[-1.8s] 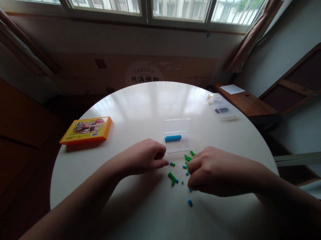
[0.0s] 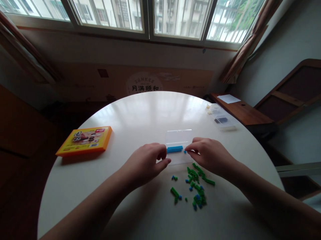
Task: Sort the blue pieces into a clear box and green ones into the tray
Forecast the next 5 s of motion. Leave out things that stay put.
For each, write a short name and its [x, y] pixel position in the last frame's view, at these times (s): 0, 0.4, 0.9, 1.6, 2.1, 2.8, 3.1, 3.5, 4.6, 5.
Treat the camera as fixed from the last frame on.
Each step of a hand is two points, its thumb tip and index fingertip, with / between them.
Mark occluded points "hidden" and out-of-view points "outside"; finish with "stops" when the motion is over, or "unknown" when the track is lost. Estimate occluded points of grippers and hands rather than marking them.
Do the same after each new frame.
left hand: [170, 160]/[164, 162] [170, 158]/[170, 151] [171, 160]/[172, 152] [170, 160]/[170, 148] [171, 160]/[171, 149] [170, 160]/[171, 150] [171, 160]/[170, 151] [169, 156]/[166, 158] [171, 176]/[177, 181] [166, 176]/[170, 183]
right hand: [189, 151]/[184, 152] [190, 151]/[183, 151] [190, 152]/[183, 153] [189, 151]/[182, 152] [190, 150]/[183, 151] [189, 149]/[183, 151] [193, 147]/[185, 149] [198, 167]/[191, 168] [196, 182]/[194, 185] [191, 180]/[193, 184]

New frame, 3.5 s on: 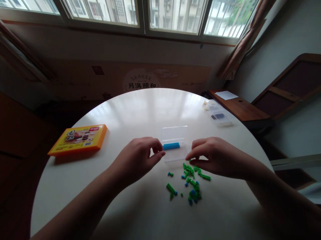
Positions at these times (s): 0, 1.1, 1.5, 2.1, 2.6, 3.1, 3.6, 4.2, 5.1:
left hand: [164, 153]/[161, 156] [166, 174]/[172, 178] [161, 174]/[165, 180] [159, 173]/[162, 181] [165, 174]/[171, 179] [170, 186]/[176, 190] [184, 200]/[194, 201] [171, 163]/[173, 165] [154, 135]/[153, 136]
right hand: [193, 163]/[186, 165] [191, 178]/[189, 182] [186, 177]/[188, 180] [184, 177]/[188, 180] [200, 190]/[192, 193] [203, 183]/[203, 190] [207, 194]/[199, 201] [204, 191]/[206, 197] [203, 186]/[202, 192]

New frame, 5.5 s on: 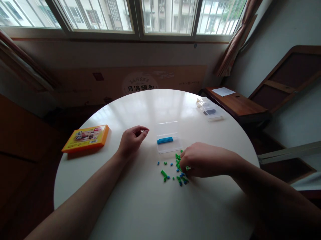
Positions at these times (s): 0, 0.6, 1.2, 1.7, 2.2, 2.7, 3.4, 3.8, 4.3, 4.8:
small blue piece: hidden hidden [182, 136] [176, 138] [175, 139] [173, 139] stops
left hand: [149, 131]/[148, 132] [148, 131]/[148, 132] [149, 132]/[150, 134] [150, 132]/[149, 134] [159, 144]/[158, 142] stops
right hand: [188, 174]/[189, 176] [190, 176]/[190, 178] [186, 136]/[183, 139] [179, 137]/[176, 140] [177, 139]/[176, 142] [176, 138]/[175, 140] stops

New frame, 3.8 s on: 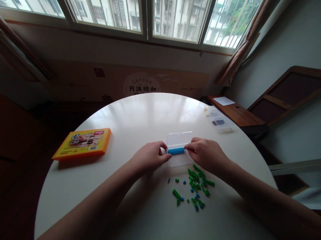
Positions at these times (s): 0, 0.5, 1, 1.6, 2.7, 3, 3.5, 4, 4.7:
thin blue piece: [169, 180] [169, 180] [169, 180] [169, 180] [187, 155] [185, 155] [186, 157] [185, 152] [184, 152]
right hand: [187, 149]/[183, 149] [189, 149]/[184, 150] [188, 149]/[184, 150] [191, 155]/[184, 155] [189, 155]/[187, 157] [188, 157]/[184, 157] [191, 157]/[185, 159] [191, 153]/[184, 153] [191, 154]/[186, 156]

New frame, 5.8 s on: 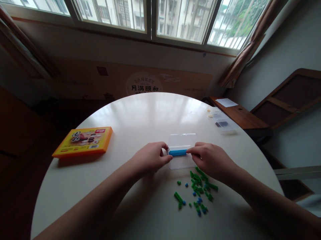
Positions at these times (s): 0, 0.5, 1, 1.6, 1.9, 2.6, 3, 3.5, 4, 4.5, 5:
small blue cube: [187, 185] [187, 185] [187, 185] [187, 185] [187, 185] [191, 154] [186, 162] [186, 162] [189, 154] [188, 152] [188, 152]
right hand: [193, 154]/[186, 155] [194, 154]/[187, 153] [193, 153]/[186, 154] [195, 153]/[187, 152] [195, 176]/[190, 179] [195, 156]/[191, 157] [189, 162]/[187, 167] [195, 166]/[187, 168] [197, 156]/[191, 159] [197, 152]/[189, 154] [195, 153]/[188, 156]

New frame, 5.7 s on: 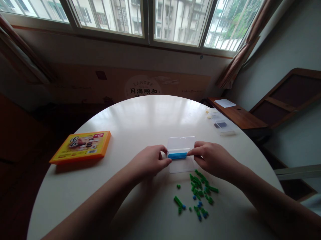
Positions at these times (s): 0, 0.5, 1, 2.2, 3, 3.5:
left hand: [172, 161]/[169, 157] [172, 160]/[169, 156] [172, 160]/[169, 157] [173, 160]/[168, 156] [172, 157]/[167, 155] [167, 145]/[163, 148]
right hand: [195, 155]/[187, 159] [195, 156]/[188, 158] [195, 156]/[188, 159] [196, 156]/[187, 159] [200, 164]/[192, 165] [197, 196]/[203, 205]

